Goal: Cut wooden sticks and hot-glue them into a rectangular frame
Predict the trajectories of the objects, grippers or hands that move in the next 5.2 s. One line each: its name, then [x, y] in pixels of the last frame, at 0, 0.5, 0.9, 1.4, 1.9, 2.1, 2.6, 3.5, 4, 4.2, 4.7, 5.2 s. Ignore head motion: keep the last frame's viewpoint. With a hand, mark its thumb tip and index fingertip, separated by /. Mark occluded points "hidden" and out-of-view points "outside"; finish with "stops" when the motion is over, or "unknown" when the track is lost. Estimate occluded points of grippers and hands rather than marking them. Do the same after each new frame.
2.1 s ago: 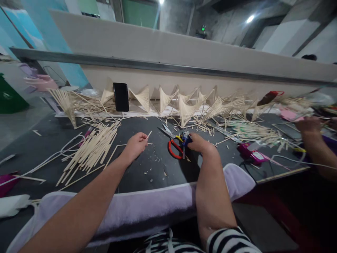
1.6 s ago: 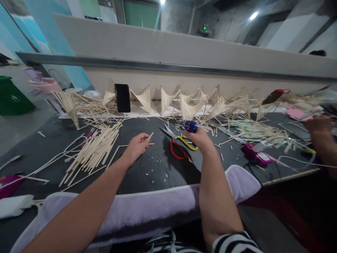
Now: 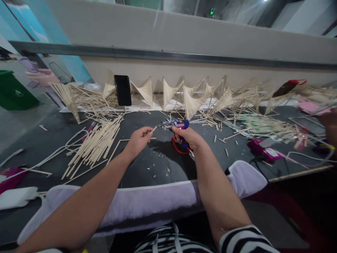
blue hot glue gun: [181, 126] [180, 126] [182, 126] [186, 130] [190, 134] stops
single wooden stick: [152, 131] [151, 131] [151, 131] [149, 134] [145, 133] [142, 149] [139, 157] [146, 158] [148, 157] [150, 149] [159, 142] [170, 129]
left hand: [153, 133]/[156, 132] [154, 133]/[155, 132] [153, 132]/[155, 132] [151, 134]/[154, 134] [148, 132]/[151, 132] [152, 137]/[154, 139] [152, 147]/[151, 150] [156, 147]/[152, 149] [157, 144]/[152, 147] [156, 137]/[152, 140] [150, 137]/[149, 137] [172, 175]/[171, 169]

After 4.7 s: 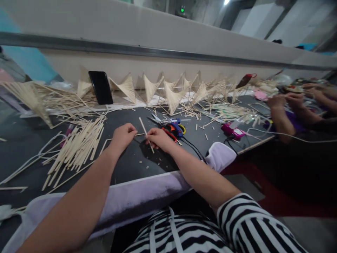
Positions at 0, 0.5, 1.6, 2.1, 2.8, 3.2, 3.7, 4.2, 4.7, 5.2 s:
single wooden stick: [147, 136] [156, 122] [213, 120] [201, 115] [154, 131] [149, 133] [148, 137] [151, 137] [149, 141] [149, 144]
lavender towel: [145, 193] [145, 193] [166, 177] [154, 176] [144, 179] stops
left hand: [138, 132]/[136, 133] [163, 163]/[161, 158] [168, 158]/[164, 160] [162, 152]/[161, 152] [136, 136]/[137, 134] [132, 130]/[133, 130] [128, 130]/[136, 125] [132, 130]/[139, 127] [133, 130]/[140, 125] [133, 131]/[141, 126]
right hand: [145, 137]/[147, 137] [152, 116]/[154, 117] [206, 131]/[205, 129] [199, 121]/[198, 121] [154, 132]/[153, 131] [150, 136]/[146, 128] [148, 138]/[142, 132] [149, 132]/[146, 133] [146, 135]/[146, 136] [143, 135]/[142, 139]

